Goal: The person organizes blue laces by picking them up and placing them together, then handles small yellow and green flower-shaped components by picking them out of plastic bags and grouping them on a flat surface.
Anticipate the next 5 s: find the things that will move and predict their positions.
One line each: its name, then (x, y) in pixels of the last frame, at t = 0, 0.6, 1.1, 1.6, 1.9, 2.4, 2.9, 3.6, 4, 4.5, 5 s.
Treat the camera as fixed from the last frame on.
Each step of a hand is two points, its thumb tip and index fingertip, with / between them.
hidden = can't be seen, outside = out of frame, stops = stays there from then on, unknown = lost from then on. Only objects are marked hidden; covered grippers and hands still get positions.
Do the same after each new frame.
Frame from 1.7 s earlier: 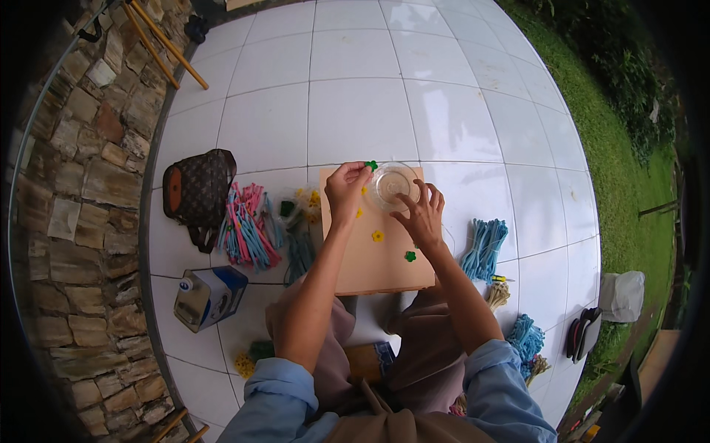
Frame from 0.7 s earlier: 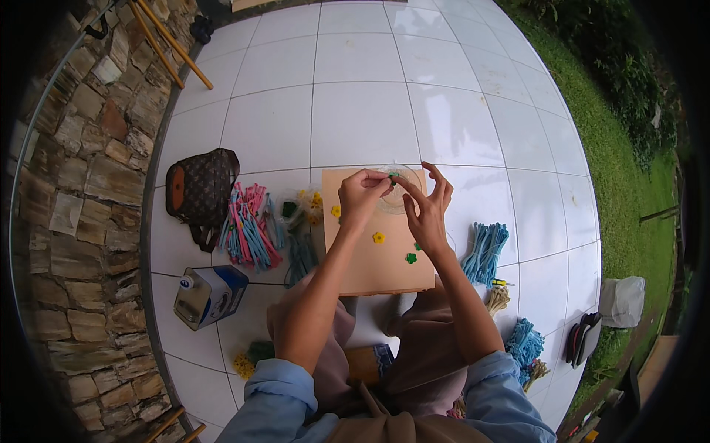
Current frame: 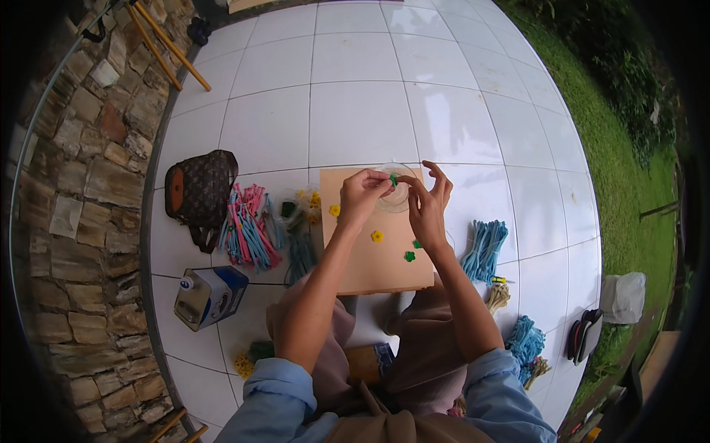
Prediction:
small green flower piece: (394, 178) (369, 216) stops
small green flower piece: (409, 256) (409, 255) (400, 226) (376, 176) (377, 174) (376, 175) (385, 178) (393, 177) (393, 176) (397, 176) (363, 227)
left hand: (388, 181)/(387, 177) (363, 210)/(363, 210) (389, 228)/(388, 222) (375, 183)/(371, 181) (375, 176)/(372, 175) (372, 179)/(372, 174) (380, 181)/(376, 178) (388, 181)/(387, 178) (388, 180)/(389, 176) (390, 180)/(392, 176) (356, 220)/(357, 214)
right hand: (412, 194)/(403, 179) (409, 248)/(410, 233) (402, 225)/(411, 209) (394, 212)/(398, 188) (393, 215)/(395, 193) (393, 214)/(397, 195) (408, 198)/(408, 187) (407, 195)/(399, 178) (406, 192)/(399, 177) (406, 187)/(404, 179) (417, 221)/(428, 204)

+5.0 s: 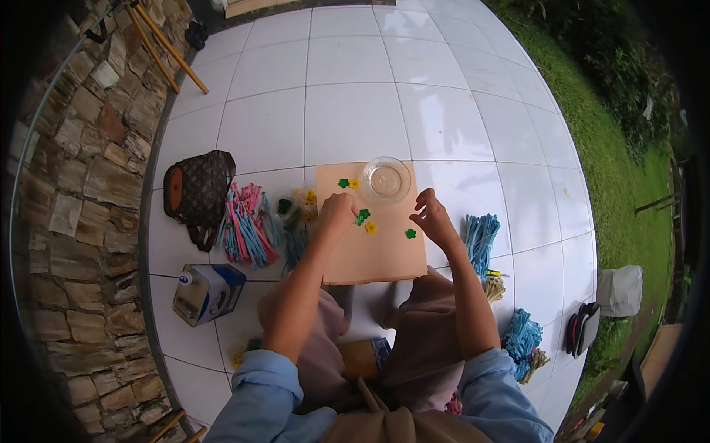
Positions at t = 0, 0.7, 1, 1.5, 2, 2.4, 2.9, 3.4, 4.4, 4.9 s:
small green flower piece: (410, 234) (396, 206) (373, 180) (362, 165) (365, 167) (366, 169) (369, 170) (372, 174) (390, 177) (395, 178)
left hand: (353, 214)/(354, 208) (394, 210)/(391, 205) (368, 183)/(366, 182) (360, 170)/(357, 170) (363, 173)/(360, 172) (363, 174)/(360, 175) (367, 174)/(363, 175) (370, 177)/(366, 178) (385, 180)/(386, 181) (390, 180)/(393, 181)
right hand: (412, 214)/(422, 197) (396, 211)/(408, 196) (386, 197)/(394, 175) (385, 207)/(392, 180) (385, 207)/(386, 183) (385, 207)/(386, 188) (387, 207)/(397, 185) (386, 207)/(394, 191) (403, 191)/(397, 178) (405, 187)/(401, 180)

